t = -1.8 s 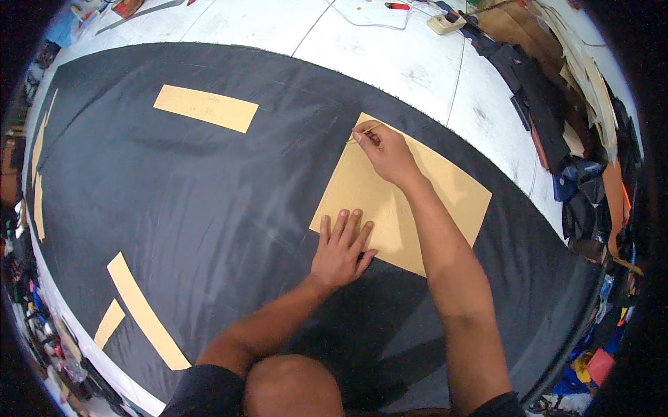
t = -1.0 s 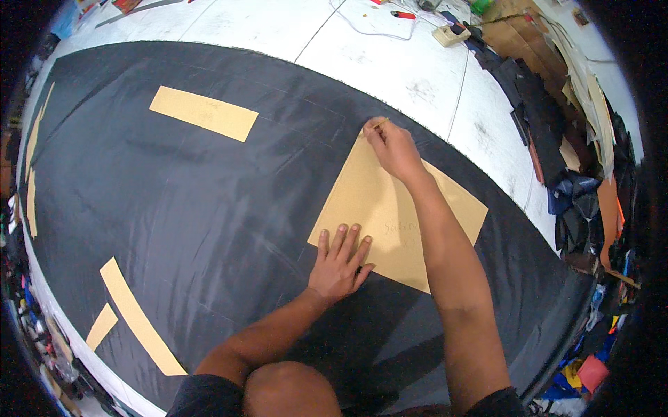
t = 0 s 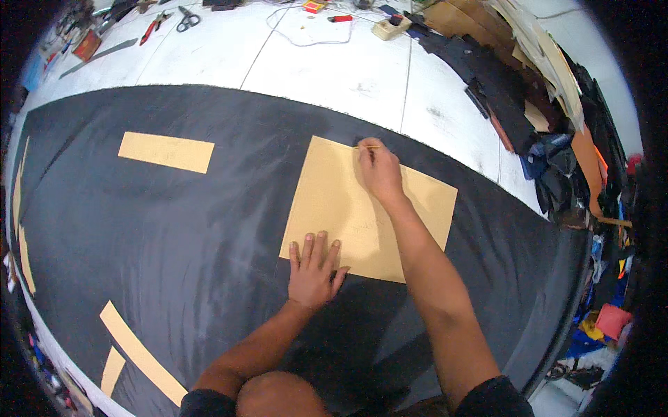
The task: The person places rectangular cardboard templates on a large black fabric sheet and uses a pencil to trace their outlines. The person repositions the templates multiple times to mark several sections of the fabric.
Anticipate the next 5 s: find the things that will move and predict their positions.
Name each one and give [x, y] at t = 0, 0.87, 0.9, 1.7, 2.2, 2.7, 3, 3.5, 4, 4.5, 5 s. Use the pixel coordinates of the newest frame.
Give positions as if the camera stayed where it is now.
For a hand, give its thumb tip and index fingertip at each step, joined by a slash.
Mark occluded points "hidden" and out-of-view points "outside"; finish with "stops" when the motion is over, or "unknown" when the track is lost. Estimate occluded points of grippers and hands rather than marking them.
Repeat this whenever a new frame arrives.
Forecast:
large rectangular cardboard template: [368, 214] [368, 214] [368, 214] [368, 214] [368, 214] [368, 214] [368, 214] [368, 214] [368, 214] [370, 208] [460, 236]
thin yellow pencil: [371, 147] [438, 176] [439, 175] [463, 189] [457, 191] [453, 214] [447, 240] [438, 270] [436, 280] [372, 280] [477, 283]
right hand: [363, 147]/[364, 145] [430, 171]/[430, 173] [432, 172]/[432, 173] [459, 184]/[456, 187] [458, 188]/[459, 188] [453, 216]/[452, 211] [446, 242]/[446, 238] [438, 272]/[437, 269] [435, 283]/[434, 278] [366, 287]/[369, 270] [478, 286]/[479, 278]

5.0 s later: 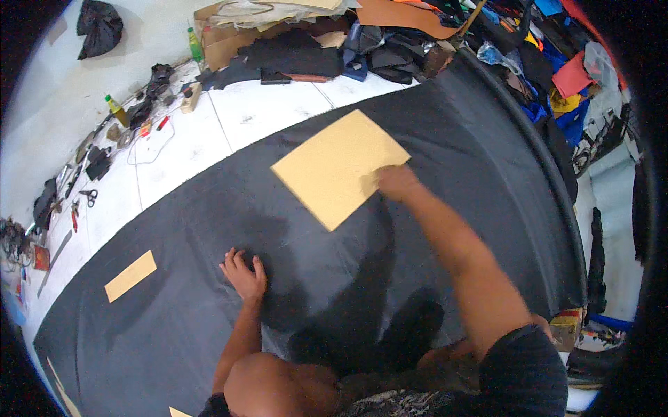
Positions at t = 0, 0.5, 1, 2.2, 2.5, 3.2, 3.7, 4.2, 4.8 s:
large rectangular cardboard template: [340, 167] [358, 158] stops
thin yellow pencil: [380, 179] [396, 185] [373, 202] [372, 208] [361, 218] [358, 223] [360, 223] [353, 225] [349, 225]
left hand: [253, 259]/[242, 252] [250, 228]/[243, 209] [311, 206]/[304, 182] [322, 204]/[304, 167] unknown
right hand: [380, 180]/[379, 176] [393, 188]/[394, 183] [369, 212]/[364, 198] [365, 219]/[360, 202] [356, 232]/[349, 215] [354, 236]/[346, 220] [356, 236]/[349, 220] [349, 237]/[341, 222] [345, 236]/[339, 220]

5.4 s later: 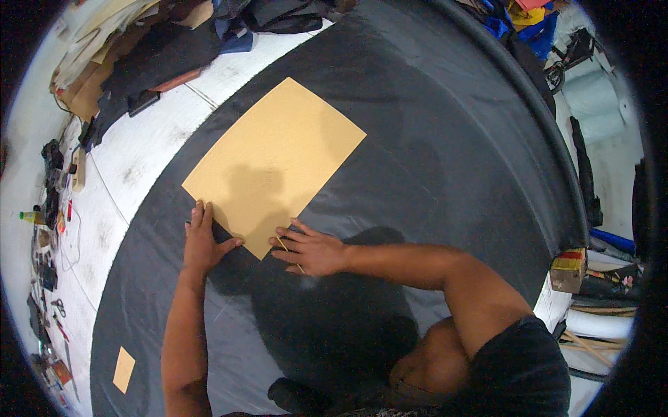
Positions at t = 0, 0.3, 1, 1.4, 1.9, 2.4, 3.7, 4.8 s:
thin yellow pencil: [290, 254] [291, 253] [247, 183] [198, 160] [204, 156] [228, 129] [315, 67] [358, 119]
right hand: [288, 271]/[273, 254] [290, 271]/[275, 253] [254, 191]/[246, 179] [191, 165]/[196, 163] [199, 159]/[204, 158] [224, 133]/[228, 132] [307, 68]/[310, 70] [357, 119]/[358, 117]

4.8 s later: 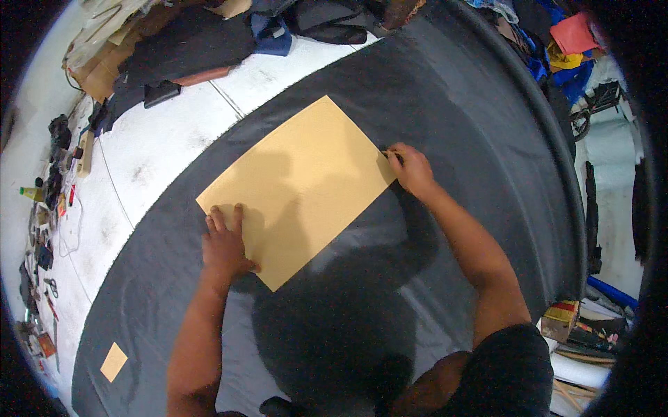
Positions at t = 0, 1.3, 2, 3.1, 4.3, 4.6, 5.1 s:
left hand: [254, 271]/[236, 205] outside unknown
right hand: [390, 154]/[391, 151] outside outside [552, 400]/[552, 400] unknown

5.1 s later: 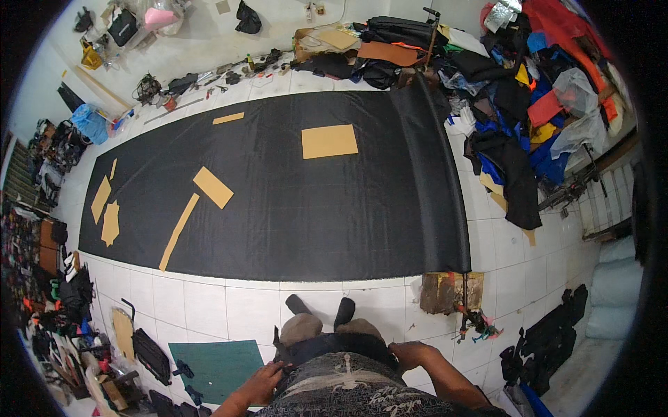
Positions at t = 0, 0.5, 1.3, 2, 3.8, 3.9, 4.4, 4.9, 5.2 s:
large rectangular cardboard template: [330, 141] [330, 141] [330, 141] [330, 141] [330, 141] [330, 141] [330, 141] [340, 145] [345, 147]
narrow rectangular cardboard template: [229, 118] [229, 118] [229, 118] [229, 118] [235, 121] [223, 120] [275, 102] [360, 122] [370, 129]
thin yellow pencil: hidden hidden hidden hidden [374, 124] [374, 131] [368, 130] [364, 166] [361, 159]
left hand: [279, 388]/[288, 368] [270, 357]/[282, 330] [209, 211]/[217, 205] [249, 146]/[250, 148] [256, 113]/[246, 116] [245, 117]/[236, 117] [283, 111]/[280, 112] [352, 145]/[355, 140] [358, 148]/[364, 140]
right hand: [397, 378]/[388, 355] [394, 344]/[386, 326] [317, 215]/[321, 205] [279, 126]/[288, 130] [370, 124]/[375, 126] [371, 130]/[376, 131] [362, 130]/[365, 133] [358, 162]/[360, 166] [355, 156]/[360, 156]

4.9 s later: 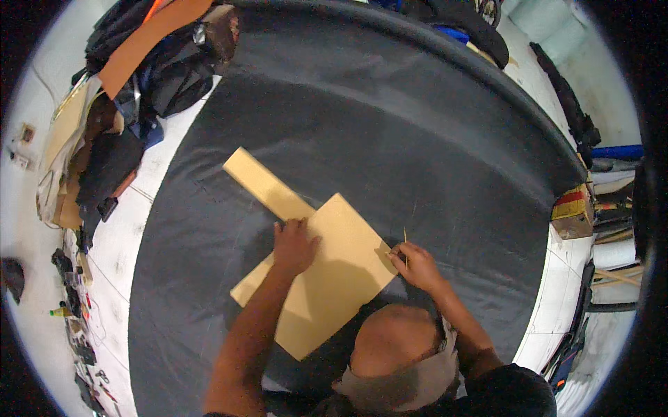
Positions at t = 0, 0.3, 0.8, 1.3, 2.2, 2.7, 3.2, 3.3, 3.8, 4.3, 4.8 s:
large rectangular cardboard template: [317, 277] [322, 266] [258, 327] [256, 317] stops
narrow rectangular cardboard template: [271, 191] [306, 177] [307, 177] [309, 182] [306, 188] stops
thin yellow pencil: [405, 248] [374, 243] [344, 211] [379, 190] [375, 216] [377, 214] [377, 214] [378, 214] [377, 215] [379, 214] [339, 156]
left hand: [318, 242]/[302, 224] [335, 233]/[320, 206] [230, 310]/[218, 291] [318, 206]/[291, 189] [331, 206]/[297, 185] [304, 199]/[272, 180] [302, 200]/[269, 182] [302, 200]/[268, 181] [304, 201]/[266, 179] [309, 200]/[266, 177] [313, 201]/[268, 175]
right hand: [390, 259]/[395, 254] [360, 253]/[362, 240] [334, 225]/[333, 210] [365, 198]/[364, 187] [365, 223]/[359, 214] [366, 221]/[361, 213] [367, 222]/[361, 213] [367, 222]/[361, 213] [365, 221]/[360, 212] [367, 221]/[362, 212] [332, 155]/[332, 150]

